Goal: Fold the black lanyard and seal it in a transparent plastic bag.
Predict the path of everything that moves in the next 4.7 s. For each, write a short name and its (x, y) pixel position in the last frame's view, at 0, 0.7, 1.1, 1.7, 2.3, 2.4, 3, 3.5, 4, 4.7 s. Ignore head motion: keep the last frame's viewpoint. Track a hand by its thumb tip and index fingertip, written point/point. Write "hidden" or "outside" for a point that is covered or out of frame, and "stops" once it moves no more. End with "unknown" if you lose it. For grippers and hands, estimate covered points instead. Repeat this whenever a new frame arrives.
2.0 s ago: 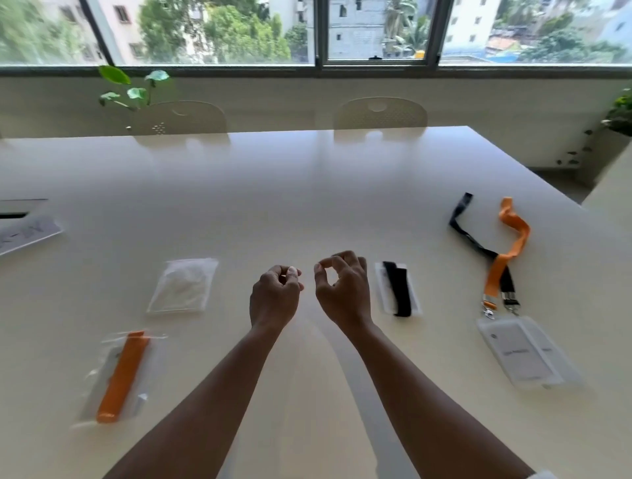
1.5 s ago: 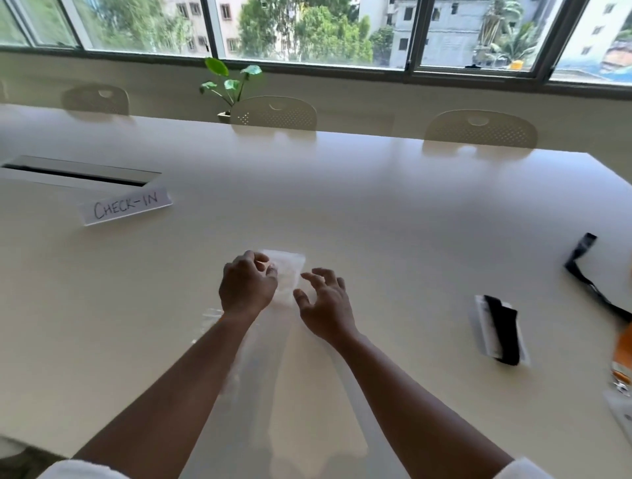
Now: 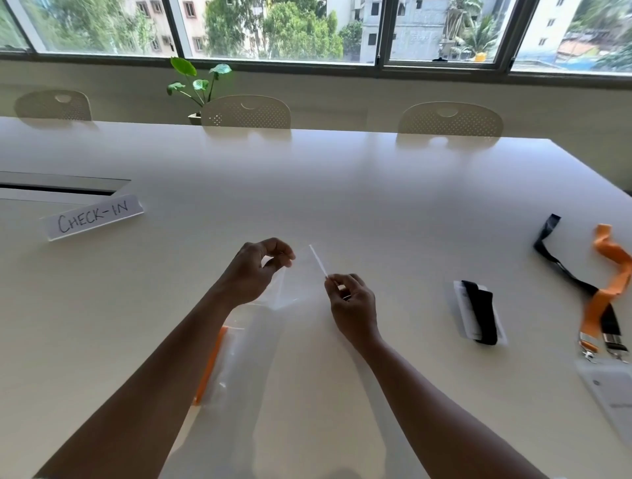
transparent zip bag: (294, 277) (397, 276) (398, 283) (395, 278) (396, 280) (396, 280) (402, 275) (402, 305) (414, 309) (408, 319)
left hand: (286, 257)/(293, 260) (410, 294)/(387, 279) (398, 296)/(400, 292) (409, 308)/(411, 303) (408, 305)/(405, 300) (408, 305)/(405, 300) (403, 303)/(400, 307) (407, 332)/(419, 272) (425, 339)/(425, 275) (424, 351)/(417, 289)
right hand: (328, 282)/(324, 279) (409, 307)/(411, 317) (399, 314)/(404, 321) (413, 300)/(410, 299) (412, 308)/(424, 306) (415, 309)/(426, 312) (411, 310)/(415, 286) (396, 319)/(411, 279) (445, 294)/(445, 289) (474, 316)/(465, 283)

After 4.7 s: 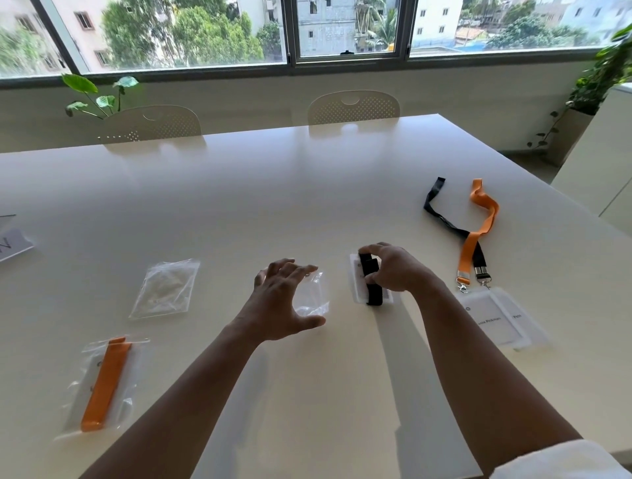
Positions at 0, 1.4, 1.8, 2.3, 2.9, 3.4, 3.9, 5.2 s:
transparent zip bag: (306, 292) (304, 294) (305, 295) (305, 290) (313, 283) (312, 287) (314, 279) (328, 281)
badge wrapped in black lanyard: (370, 278) (337, 275) (336, 271) (329, 277) (319, 269) (313, 285) (314, 277) (329, 279)
left hand: (325, 318)/(314, 264) (331, 310)/(309, 264) (330, 315)/(309, 260) (339, 309)/(309, 258) (304, 254)/(308, 263) (303, 242)/(306, 251) (293, 243)/(297, 250) (303, 256)/(303, 255)
right hand: (370, 277)/(361, 250) (351, 260)/(359, 256) (352, 255)/(360, 252) (344, 259)/(352, 256) (327, 248)/(338, 241) (320, 245)/(325, 251) (338, 253)/(338, 246) (341, 251)/(349, 236)

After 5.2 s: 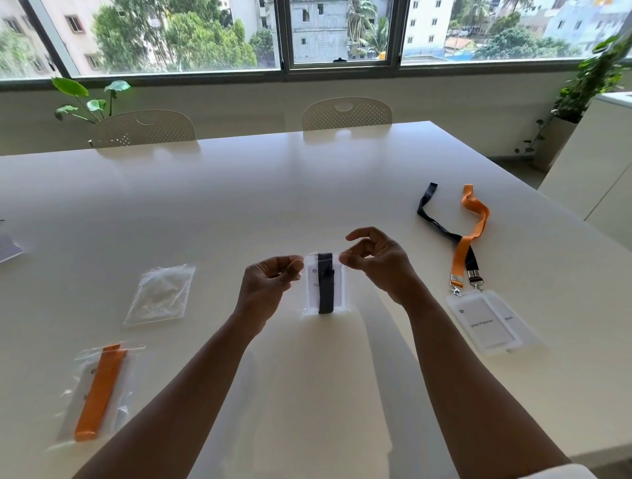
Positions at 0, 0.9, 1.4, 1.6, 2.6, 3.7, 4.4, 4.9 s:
transparent zip bag: (325, 285) (327, 288) (328, 289) (329, 289) (326, 287) (335, 291) (330, 295) (284, 308)
badge wrapped in black lanyard: (326, 283) (327, 287) (328, 287) (329, 287) (327, 286) (335, 290) (331, 294) (284, 307)
left hand: (300, 261)/(300, 260) (308, 263)/(308, 264) (309, 260)/(311, 262) (324, 267)/(319, 257) (317, 261)/(316, 261) (309, 267)/(307, 269) (298, 268)/(299, 268) (252, 276)/(252, 282)
right hand: (338, 255)/(346, 240) (340, 261)/(349, 248) (334, 265)/(339, 247) (334, 263)/(342, 248) (342, 258)/(346, 248) (350, 258)/(352, 247) (343, 268)/(352, 257) (300, 273)/(309, 263)

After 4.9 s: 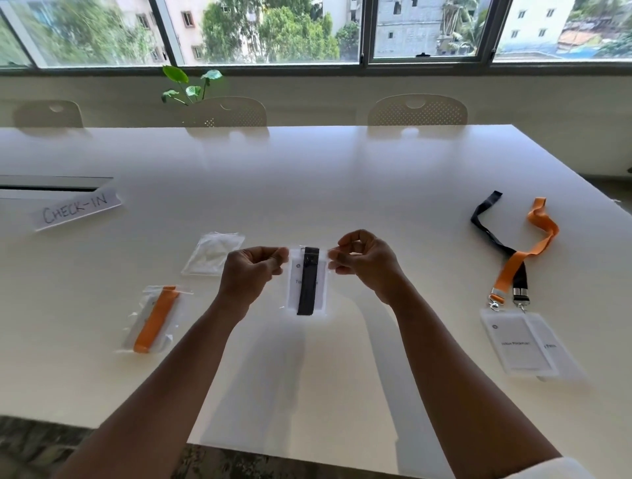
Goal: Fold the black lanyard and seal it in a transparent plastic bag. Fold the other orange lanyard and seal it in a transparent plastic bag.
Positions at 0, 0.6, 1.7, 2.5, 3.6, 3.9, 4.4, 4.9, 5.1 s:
transparent zip bag: (308, 282) (207, 309) (186, 321) stops
badge wrapped in black lanyard: (308, 281) (208, 309) (186, 321) stops
orange lanyard with badge: (499, 293) (499, 293) (499, 293) (499, 293) (410, 283) (381, 259) (334, 213) (332, 223) (344, 236)
left hand: (286, 249)/(285, 254) (189, 274)/(187, 280) (273, 269)/(271, 268) (411, 293)/(398, 265) (399, 278)/(401, 287) (364, 254)/(368, 271) (319, 200)/(326, 212) (319, 213)/(317, 220) (331, 232)/(328, 237)
right hand: (329, 254)/(339, 247) (238, 283)/(244, 273) (281, 270)/(289, 268) (485, 311)/(495, 292) (405, 257)/(409, 254) (408, 221)/(375, 235) (335, 253)/(328, 260) (346, 229)/(332, 239) (365, 211)/(348, 217)

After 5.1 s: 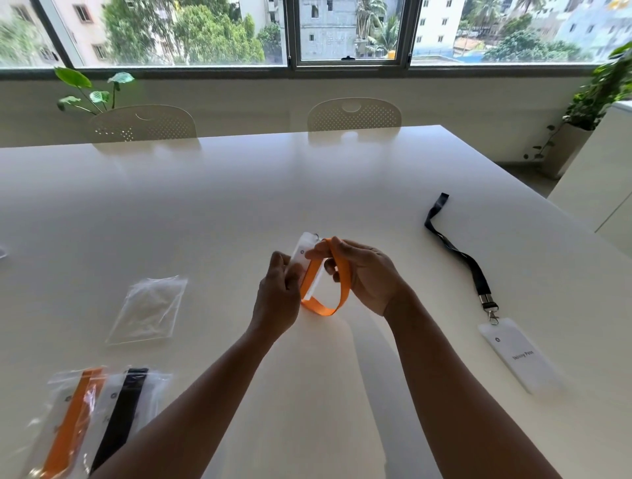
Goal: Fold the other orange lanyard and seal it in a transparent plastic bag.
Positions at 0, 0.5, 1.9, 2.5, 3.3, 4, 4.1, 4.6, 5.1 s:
orange lanyard with badge: (312, 272) (323, 284) (329, 257) (380, 291) (413, 295) (415, 306) stops
left hand: (295, 264)/(292, 271) (310, 277)/(305, 285) (317, 257)/(311, 266) (380, 299)/(373, 290) (407, 316)/(394, 291) (402, 319)/(394, 300) (384, 312)/(381, 300) (193, 276)/(197, 273) (132, 305)/(115, 302)
right hand: (333, 241)/(314, 249) (361, 232)/(345, 230) (339, 245)/(335, 248) (390, 294)/(389, 270) (415, 303)/(417, 281) (417, 302)/(423, 293) (406, 303)/(410, 295) (239, 293)/(242, 279) (159, 332)/(160, 314)

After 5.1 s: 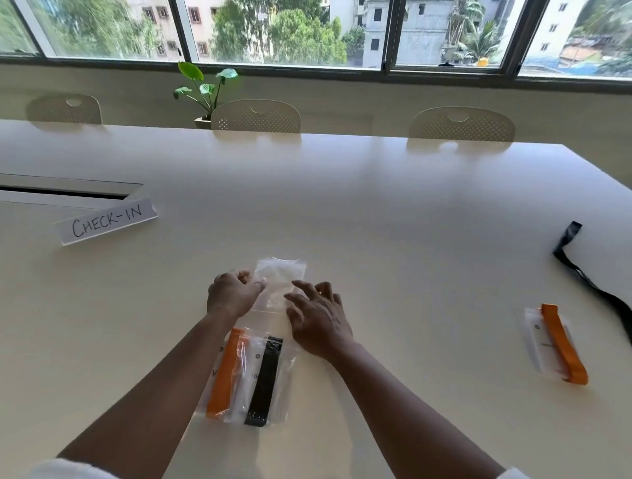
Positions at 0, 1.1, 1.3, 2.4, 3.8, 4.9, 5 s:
transparent zip bag: (276, 283) (331, 293) (356, 302) (406, 289) (399, 288) (415, 306) (416, 312)
left hand: (264, 279)/(246, 273) (321, 272)/(325, 270) (354, 276)/(357, 267) (418, 319)/(427, 313) (423, 323)/(424, 321) (422, 336)/(432, 306) (434, 351)/(440, 297)
right hand: (288, 309)/(286, 292) (346, 296)/(362, 275) (385, 306)/(379, 302) (423, 328)/(429, 313) (434, 333)/(425, 321) (429, 334)/(442, 295) (435, 339)/(440, 295)

